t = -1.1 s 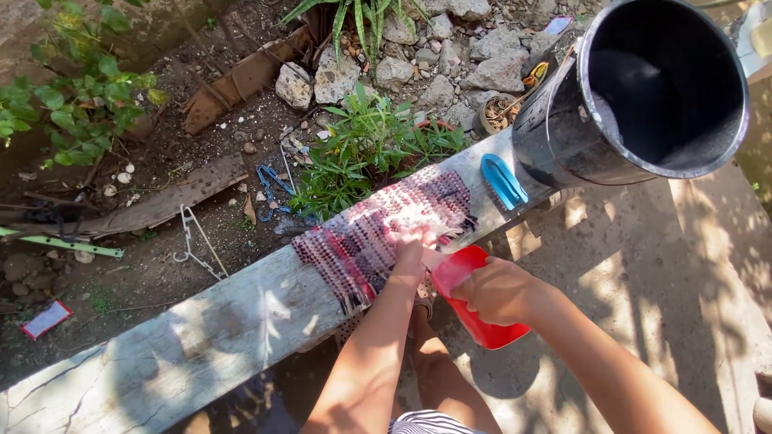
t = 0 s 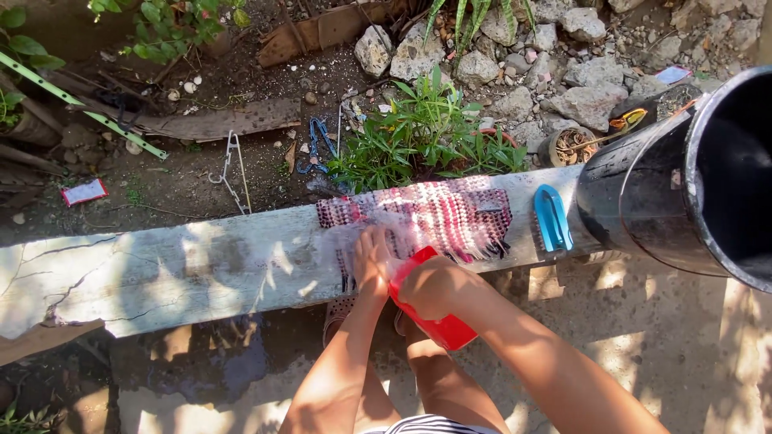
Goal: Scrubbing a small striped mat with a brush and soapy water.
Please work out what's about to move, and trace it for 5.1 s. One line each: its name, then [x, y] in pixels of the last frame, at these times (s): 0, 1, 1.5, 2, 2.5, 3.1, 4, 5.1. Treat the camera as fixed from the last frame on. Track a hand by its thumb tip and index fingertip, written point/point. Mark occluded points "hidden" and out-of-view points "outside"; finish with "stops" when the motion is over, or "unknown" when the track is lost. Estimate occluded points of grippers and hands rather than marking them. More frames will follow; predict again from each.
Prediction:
red plastic water dipper: [432, 301] [247, 232] stops
blue scrub brush: [551, 219] [551, 219] [551, 219] [469, 188] [351, 255] [472, 211] [358, 248] [420, 204]
pink striped woven mat: [416, 225] [404, 222] [397, 214] [391, 218] [410, 217] stops
left hand: [394, 247]/[385, 228] [335, 258]/[329, 239] [366, 263]/[359, 231] [344, 259]/[329, 228] [333, 266]/[329, 234] [340, 257]/[328, 229] [358, 261]/[331, 230] [361, 259]/[336, 229]
right hand: [436, 307]/[427, 306] [260, 274]/[252, 268] [463, 195]/[479, 169] [446, 203]/[478, 175] [359, 282]/[357, 241] [455, 232]/[480, 203] [373, 260]/[379, 224] [407, 224]/[429, 200]

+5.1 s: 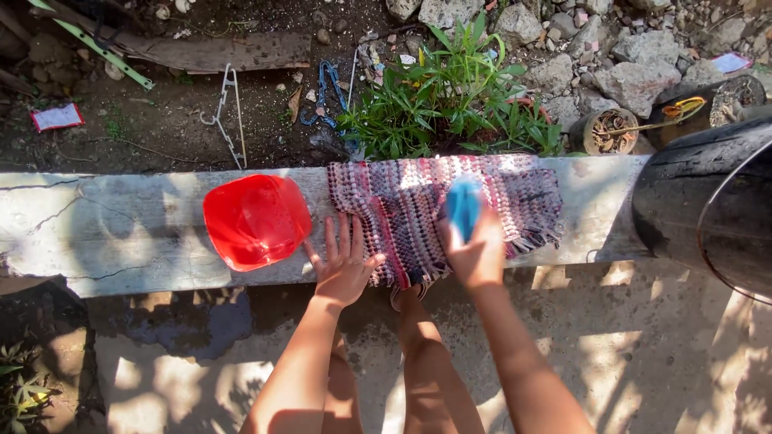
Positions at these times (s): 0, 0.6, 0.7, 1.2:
blue scrub brush: [463, 209] [487, 213] [409, 247] [506, 202]
right hand: [443, 228]/[472, 201] [464, 229]/[494, 201] [417, 262]/[435, 223] [476, 223]/[510, 195]

